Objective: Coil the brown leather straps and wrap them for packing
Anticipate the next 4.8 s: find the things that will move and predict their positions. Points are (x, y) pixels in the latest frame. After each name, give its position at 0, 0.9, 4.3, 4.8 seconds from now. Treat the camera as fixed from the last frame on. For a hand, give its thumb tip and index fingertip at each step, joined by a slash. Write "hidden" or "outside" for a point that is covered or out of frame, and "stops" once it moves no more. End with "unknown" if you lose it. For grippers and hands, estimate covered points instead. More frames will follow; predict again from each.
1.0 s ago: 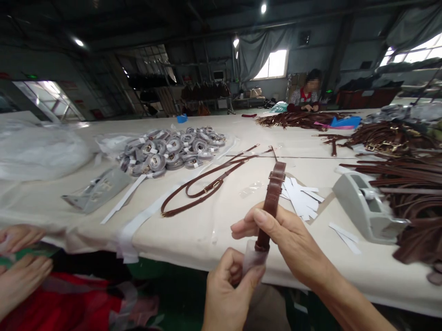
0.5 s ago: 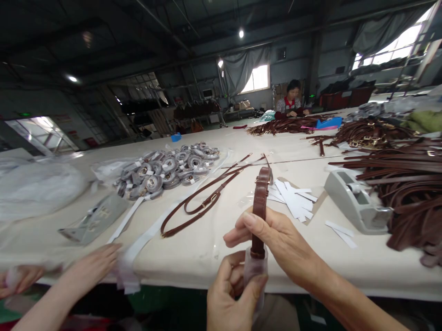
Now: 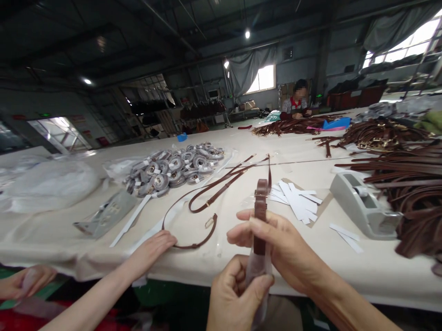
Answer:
brown leather strap with white wrap: (260, 234) (261, 230) (266, 213) (237, 220)
right hand: (252, 216)/(241, 216) (252, 197)/(246, 210) (271, 193)/(256, 209) (226, 205)/(219, 218)

